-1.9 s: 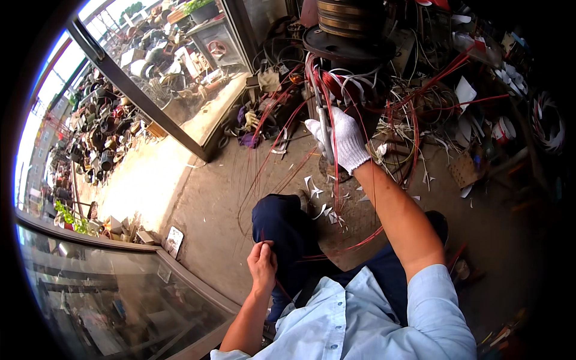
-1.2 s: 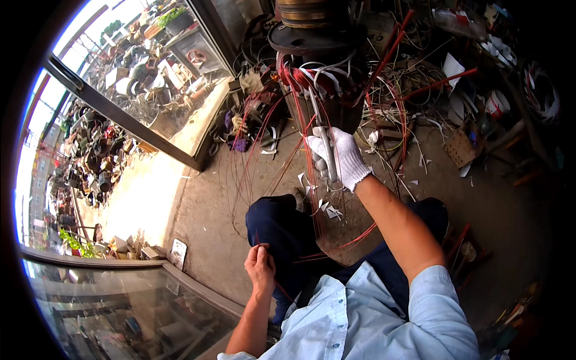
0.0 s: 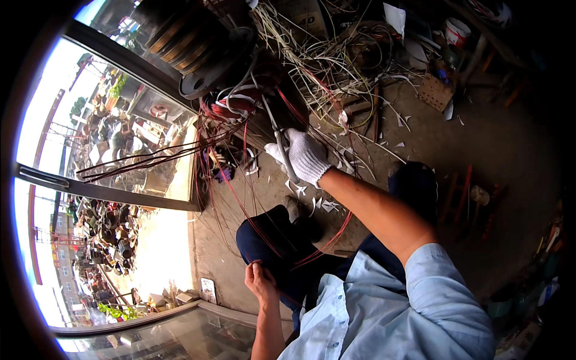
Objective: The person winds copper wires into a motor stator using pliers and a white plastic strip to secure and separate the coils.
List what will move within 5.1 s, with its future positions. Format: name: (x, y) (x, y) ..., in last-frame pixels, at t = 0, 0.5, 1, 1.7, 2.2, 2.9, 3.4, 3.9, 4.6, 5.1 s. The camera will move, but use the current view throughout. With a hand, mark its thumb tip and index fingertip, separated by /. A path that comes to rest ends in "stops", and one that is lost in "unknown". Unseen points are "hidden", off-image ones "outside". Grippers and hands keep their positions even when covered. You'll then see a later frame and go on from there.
metal scissors: (279, 139) (300, 131) (303, 127) (285, 135) (291, 132) (301, 117) (446, 150) (467, 203) (486, 224) hidden
short red wire offcuts: (262, 267) (261, 268) (262, 267) (262, 265) (258, 266) (259, 264) (247, 257) (260, 265) (350, 183) (490, 70)
left hand: (254, 262)/(262, 261) (253, 262)/(261, 263) (255, 261)/(263, 263) (256, 261)/(264, 262) (254, 262)/(261, 262) (255, 259)/(263, 261) (242, 255)/(250, 251) (260, 275)/(273, 256) (337, 174)/(357, 163) (270, 236)/(284, 218)
right hand: (269, 149)/(283, 148) (281, 146)/(285, 135) (286, 144)/(292, 131) (284, 142)/(290, 135) (277, 147)/(284, 137) (282, 130)/(286, 121) (433, 148)/(438, 130) (461, 217)/(468, 210) (377, 240)/(380, 211) (479, 73)/(471, 59)

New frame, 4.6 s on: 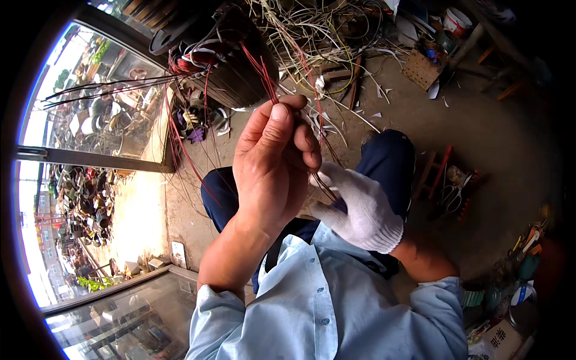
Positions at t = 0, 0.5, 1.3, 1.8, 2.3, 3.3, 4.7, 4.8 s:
short red wire offcuts: (292, 126) (469, 35) hidden hidden hidden hidden hidden hidden
dark red wire lead bundle: (108, 88) (108, 88) hidden hidden hidden (63, 62) (135, 55) (131, 66)
left hand: (270, 111)/(295, 101) (211, 182)/(228, 166) (168, 222)/(183, 210) (166, 113)/(165, 108) (178, 90)/(162, 75) (105, 24)/(120, 40) (107, 33)/(108, 35) (110, 46)/(109, 47)
right hand: (328, 196)/(331, 162) (456, 35)/(449, 23) (429, 144)/(426, 140) (425, 138)/(429, 129) (424, 140)/(427, 130) (229, 104)/(226, 64) (431, 191)/(435, 188) (432, 201)/(438, 199)

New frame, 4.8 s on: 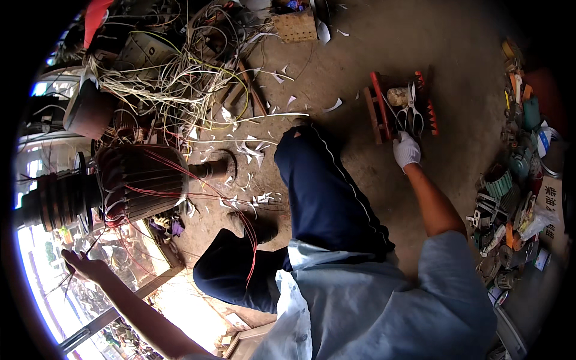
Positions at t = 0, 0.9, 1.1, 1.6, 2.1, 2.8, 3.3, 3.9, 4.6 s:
metal scissors: (410, 109) (410, 109) (419, 120) (187, 165) (130, 231) hidden hidden hidden hidden
dark red wire lead bundle: (85, 252) (83, 283) (83, 283) (83, 283) hidden hidden hidden hidden hidden
left hand: (63, 249)/(64, 244) (138, 248)/(133, 244) (159, 236)/(155, 231) (200, 221)/(183, 164) (167, 226)/(184, 227) (45, 285)/(56, 294) unknown
right hand: (397, 138)/(402, 131) (414, 113)/(417, 107) (419, 114)/(421, 110) (254, 178)/(234, 146) (119, 172)/(112, 159) (133, 151)/(135, 147) (131, 143)/(132, 143) (129, 139)/(130, 141) (114, 151)/(116, 156)

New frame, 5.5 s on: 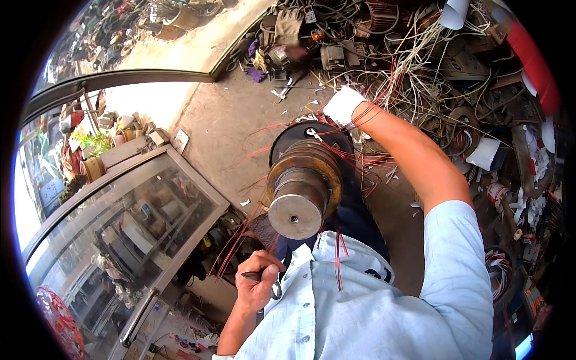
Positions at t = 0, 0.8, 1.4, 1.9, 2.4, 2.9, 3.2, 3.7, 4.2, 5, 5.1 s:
metal scissors: (264, 279) (258, 272) (261, 286) (250, 292) (257, 308) (215, 348) (171, 314) (195, 186) (212, 177) (230, 216) (235, 225)
long red copper wire lead bundle: hidden hidden hidden hidden hidden hidden hidden (217, 188) (238, 178) hidden hidden
red copper wire lead bundle: (383, 99) (411, 124) (397, 203) (390, 216) (374, 229) (375, 223) (386, 205) hidden hidden (395, 203) (389, 192)
left hand: (276, 267)/(276, 272) (275, 268)/(272, 270) (261, 291)/(255, 285) (251, 296)/(244, 293) (260, 311)/(252, 309) (221, 347)/(222, 341) (167, 309)/(175, 304) (199, 176)/(203, 177) (218, 171)/(221, 173) (236, 217)/(238, 198) (242, 224)/(243, 205)
right hand: (337, 114)/(338, 113) (454, 139)/(457, 135) (409, 226)/(409, 221) (388, 240)/(387, 234) (372, 252)/(369, 248) (364, 248)/(363, 244) (370, 239)/(372, 234) (370, 252)/(372, 249) (357, 259)/(358, 255) (390, 211)/(390, 203) (392, 210)/(391, 202)

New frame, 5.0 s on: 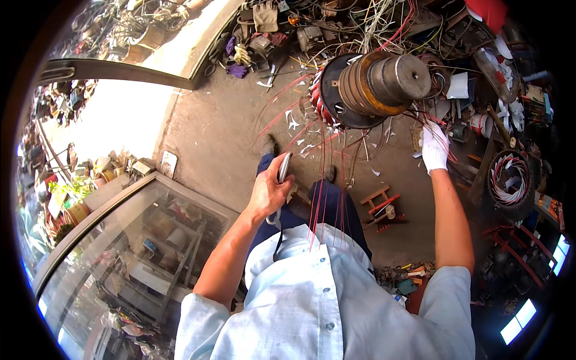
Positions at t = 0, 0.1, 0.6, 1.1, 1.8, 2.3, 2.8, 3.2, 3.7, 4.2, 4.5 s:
metal scissors: (282, 180) (294, 185) (279, 202) (323, 208) (378, 168) (370, 157) (369, 161) (380, 158) (385, 152) (362, 190) (341, 229)
long red copper wire lead bundle: hidden hidden hidden hidden hidden hidden (360, 138) (366, 135) (373, 132) (359, 150) (346, 165)
red copper wire lead bundle: (428, 119) (417, 114) (408, 132) (399, 145) (376, 151) hidden hidden hidden hidden hidden hidden
left hand: (290, 177)/(287, 155) (302, 181)/(298, 156) (291, 197)/(284, 187) (331, 210)/(328, 206) (385, 170)/(375, 154) (373, 155)/(367, 140) (369, 162)/(367, 144) (378, 159)/(379, 136) (381, 158)/(383, 127) (357, 195)/(362, 164) (339, 227)/(340, 201)
right hand: (427, 126)/(422, 121) (426, 128)/(421, 123) (414, 161)/(409, 159) (398, 176)/(392, 176) (386, 190)/(380, 190) (385, 178)/(384, 170) (375, 83)/(368, 78) (346, 65)/(341, 64) (352, 70)/(347, 68) (375, 108)/(373, 99) (370, 111)/(373, 102)

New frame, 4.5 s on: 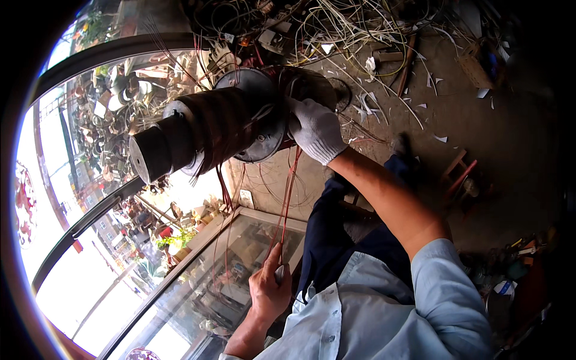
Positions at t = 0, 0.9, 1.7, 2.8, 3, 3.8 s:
metal scissors: (280, 274) (238, 248) (181, 212) (145, 206) (164, 206) (291, 221)
long red copper wire lead bundle: (288, 198) (253, 198) (208, 188) (201, 186) (205, 186) (286, 198)
left hand: (284, 270)/(275, 246) (240, 235)/(237, 231) (183, 207)/(182, 207) (157, 199)/(155, 197) (166, 198)/(167, 199) (292, 210)/(293, 207)
right hand: (289, 116)/(285, 102) (284, 149)/(275, 148) (269, 135)/(268, 131) (257, 132)/(256, 122) (266, 129)/(266, 119) (305, 232)/(301, 223)

